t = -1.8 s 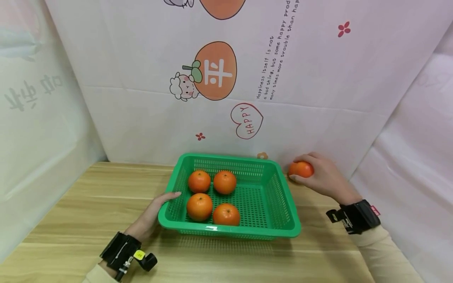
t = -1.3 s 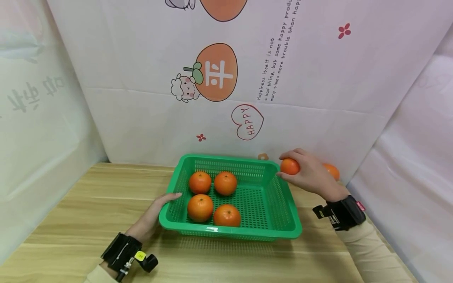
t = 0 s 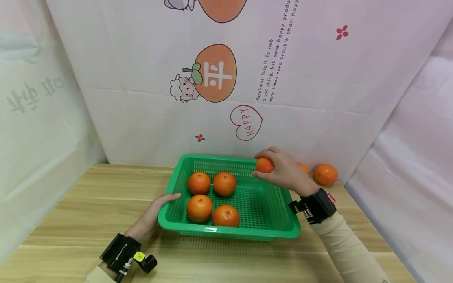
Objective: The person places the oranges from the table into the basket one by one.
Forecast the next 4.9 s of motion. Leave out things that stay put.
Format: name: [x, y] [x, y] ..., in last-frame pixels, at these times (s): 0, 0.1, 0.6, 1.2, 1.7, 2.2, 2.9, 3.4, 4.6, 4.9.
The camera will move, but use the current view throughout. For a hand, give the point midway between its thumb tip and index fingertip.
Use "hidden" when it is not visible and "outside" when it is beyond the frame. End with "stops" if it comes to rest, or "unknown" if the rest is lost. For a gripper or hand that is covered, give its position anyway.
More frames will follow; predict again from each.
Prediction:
orange: [265, 165] [263, 165] [253, 166] [245, 173] [243, 181] [244, 187] [244, 188] [246, 188] stops
right hand: [258, 167] [257, 167] [249, 169] [241, 179] [240, 187] [240, 194] [240, 197] [241, 190] [252, 173] [257, 168]

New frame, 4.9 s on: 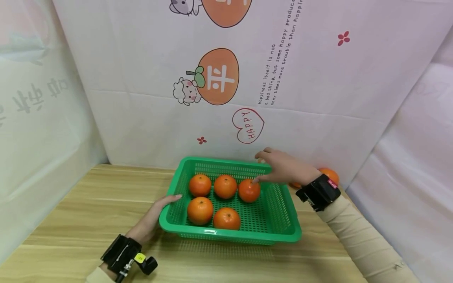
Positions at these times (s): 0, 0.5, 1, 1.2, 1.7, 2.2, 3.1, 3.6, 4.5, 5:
right hand: [259, 170] [273, 160] [289, 160] [294, 162] [297, 170] [297, 171] [290, 180] [291, 179] stops

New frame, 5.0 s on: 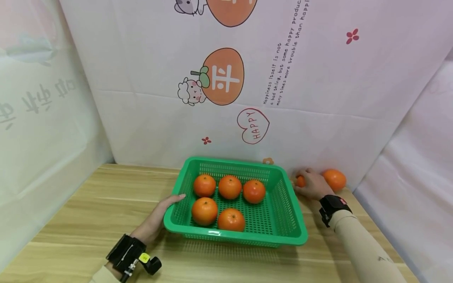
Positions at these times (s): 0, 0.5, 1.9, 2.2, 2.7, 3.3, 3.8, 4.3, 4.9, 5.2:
orange: [302, 182] [303, 175] [294, 174] [288, 176] [277, 180] [263, 193] [259, 201] [254, 204] [252, 211] [253, 215]
right hand: [300, 182] [300, 178] [289, 175] [281, 178] [269, 183] [256, 196] [255, 210] [248, 211] [250, 221] [251, 226]

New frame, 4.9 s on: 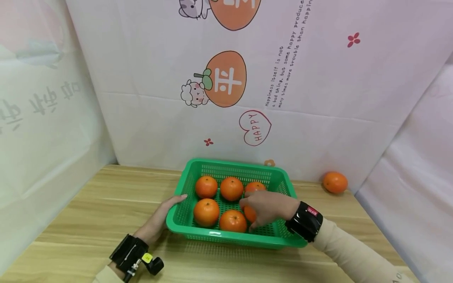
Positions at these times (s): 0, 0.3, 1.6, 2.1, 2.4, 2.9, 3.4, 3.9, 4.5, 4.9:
orange: [253, 212] [255, 217] [260, 223] [264, 225] stops
right hand: [251, 223] [253, 227] [255, 231] [258, 227] [262, 222] [268, 212] [277, 207] [288, 194] [311, 178] [322, 169]

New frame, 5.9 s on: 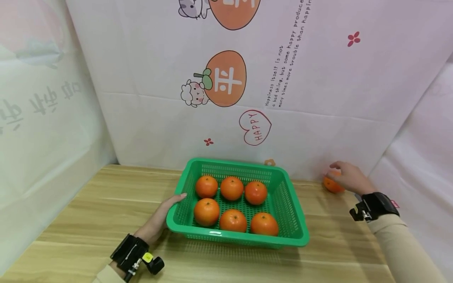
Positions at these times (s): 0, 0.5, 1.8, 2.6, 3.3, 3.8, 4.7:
orange: [334, 182] [332, 182] [338, 188] [337, 188] [328, 179] [319, 172] [301, 168]
right hand: [332, 170] [332, 175] [335, 187] [334, 190] [325, 182] [315, 175] [295, 171]

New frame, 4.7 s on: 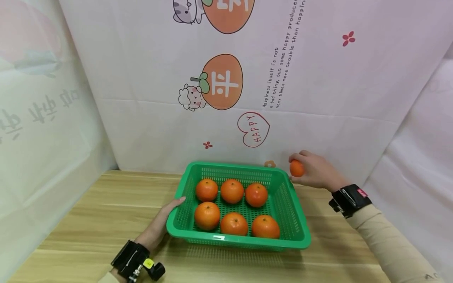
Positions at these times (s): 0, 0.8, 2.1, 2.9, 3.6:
orange: [298, 168] [274, 173] [246, 201] [246, 208] [249, 212]
right hand: [295, 171] [269, 176] [243, 209] [245, 216] [249, 221]

